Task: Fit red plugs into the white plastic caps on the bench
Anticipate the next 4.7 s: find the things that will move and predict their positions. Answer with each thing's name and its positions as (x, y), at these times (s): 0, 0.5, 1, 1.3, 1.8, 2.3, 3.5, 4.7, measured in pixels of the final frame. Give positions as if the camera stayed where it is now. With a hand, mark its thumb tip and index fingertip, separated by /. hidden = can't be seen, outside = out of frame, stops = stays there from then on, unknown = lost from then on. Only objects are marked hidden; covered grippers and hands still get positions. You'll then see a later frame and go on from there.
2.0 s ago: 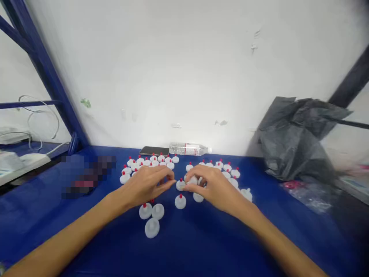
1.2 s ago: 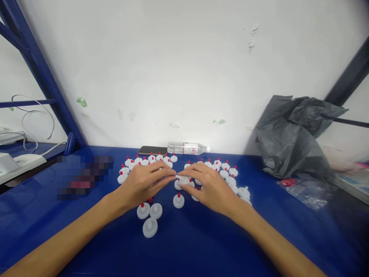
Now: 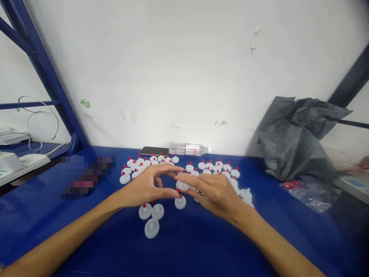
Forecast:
white plastic cap: (182, 185) (178, 190) (174, 179) (171, 181) (168, 184) stops
white plastic cap: hidden hidden (227, 204) (227, 204) (203, 212) (196, 193) (188, 190) (188, 181)
small red plug: (179, 191) (178, 198) hidden hidden hidden (169, 178) stops
left hand: (182, 196)/(186, 174) (184, 209)/(183, 196) (181, 183)/(178, 180) (178, 180)/(173, 183) (167, 176)/(169, 179) (149, 191)/(157, 190) (182, 187)/(185, 191) (178, 179)/(179, 187)
right hand: (187, 187)/(174, 183) (184, 193)/(167, 193) (207, 163)/(204, 171) (226, 196)/(221, 197) (206, 217)/(198, 220) (192, 189)/(190, 195) (176, 192)/(192, 197) (184, 183)/(181, 174)

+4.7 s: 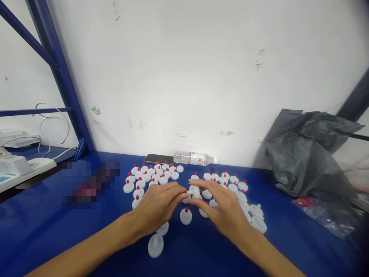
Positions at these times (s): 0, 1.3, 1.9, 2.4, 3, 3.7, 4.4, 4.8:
white plastic cap: (195, 193) (168, 183) (170, 186) hidden hidden hidden hidden hidden
white plastic cap: hidden hidden hidden (250, 232) (244, 232) (221, 181) (198, 193) (196, 194)
small red plug: hidden hidden hidden hidden hidden (178, 180) (187, 192) (192, 199)
left hand: (184, 190)/(184, 199) (159, 178)/(166, 181) (167, 180)/(169, 185) (167, 191)/(163, 196) (162, 191)/(161, 196) (175, 181)/(182, 181) (188, 200)/(196, 204) (191, 199)/(193, 199)
right hand: (190, 195)/(187, 185) (207, 182)/(198, 183) (208, 183)/(199, 187) (217, 174)/(207, 172) (253, 233)/(247, 231) (215, 181)/(211, 183) (197, 195)/(190, 198) (198, 195)/(188, 199)

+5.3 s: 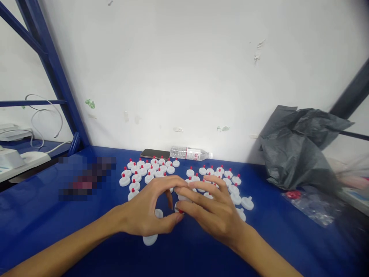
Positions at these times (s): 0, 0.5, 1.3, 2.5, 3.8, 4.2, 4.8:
white plastic cap: (182, 199) (181, 198) (192, 201) (191, 211) stops
white plastic cap: hidden hidden hidden (228, 204) (194, 189) (192, 190) (182, 201)
small red plug: (180, 211) hidden hidden (192, 204) stops
small red plug: hidden hidden hidden hidden hidden (186, 195) (182, 209)
right hand: (186, 197)/(174, 208) (182, 200)/(172, 209) (191, 193)/(191, 200) (225, 202)/(228, 202) (190, 186)/(187, 190) (189, 188)/(184, 192) (182, 202)/(177, 210)

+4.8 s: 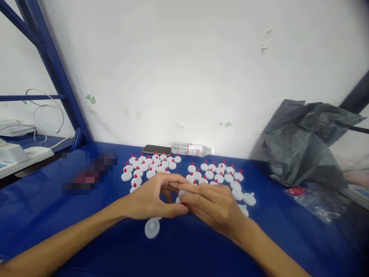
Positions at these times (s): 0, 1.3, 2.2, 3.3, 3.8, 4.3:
white plastic cap: (184, 195) (195, 188) (221, 198) stops
white plastic cap: (238, 195) hidden hidden (229, 187) (201, 181) (193, 187)
small red plug: (184, 204) (197, 188) hidden (223, 194) stops
small red plug: hidden hidden hidden hidden (182, 180) (187, 189)
right hand: (184, 197)/(178, 205) (195, 184)/(194, 190) (225, 192)/(225, 199) (231, 185)/(230, 189) (199, 178)/(194, 180) (190, 185)/(184, 188)

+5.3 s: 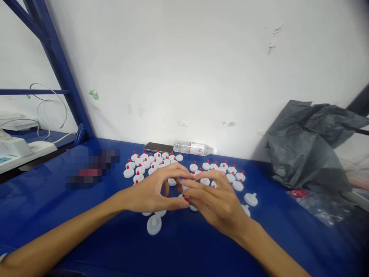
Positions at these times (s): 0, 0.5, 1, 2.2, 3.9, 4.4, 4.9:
white plastic cap: (188, 189) (182, 193) (207, 177) (227, 191) stops
white plastic cap: (251, 199) (251, 199) (251, 199) (251, 199) (200, 189) (197, 185) (188, 197)
small red plug: (186, 199) (196, 187) (204, 177) (230, 185) stops
left hand: (191, 211)/(195, 187) (182, 214)/(177, 210) (177, 178)/(174, 187) (151, 190)/(149, 196) unknown
right hand: (191, 191)/(179, 198) (188, 196)/(171, 203) (203, 175)/(198, 178) (247, 189)/(256, 190) (197, 187)/(192, 190) (196, 189)/(187, 191) (192, 202)/(180, 210)

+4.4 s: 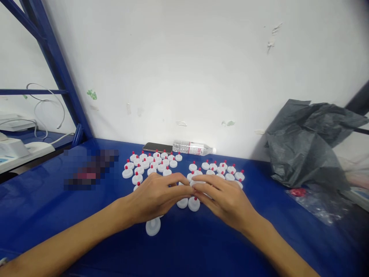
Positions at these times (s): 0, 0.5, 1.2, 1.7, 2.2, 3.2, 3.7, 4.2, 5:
white plastic cap: (196, 185) (187, 197) (187, 158) (206, 159) (212, 163) (244, 193) (243, 193) hidden hidden
white plastic cap: (243, 211) (243, 211) (243, 211) (243, 211) (243, 211) (243, 211) (241, 210) (234, 208) (203, 165)
left hand: (184, 191)/(192, 193) (184, 217)/(199, 200) (196, 173)/(195, 166) (190, 84)/(186, 111) outside/(35, 7) unknown
right hand: (195, 189)/(186, 191) (191, 202)/(179, 210) (191, 164)/(178, 167) (208, 155)/(206, 157) (214, 158)/(213, 163) (242, 186)/(246, 191) (245, 208)/(242, 205) (231, 212)/(235, 210) (200, 167)/(194, 167)

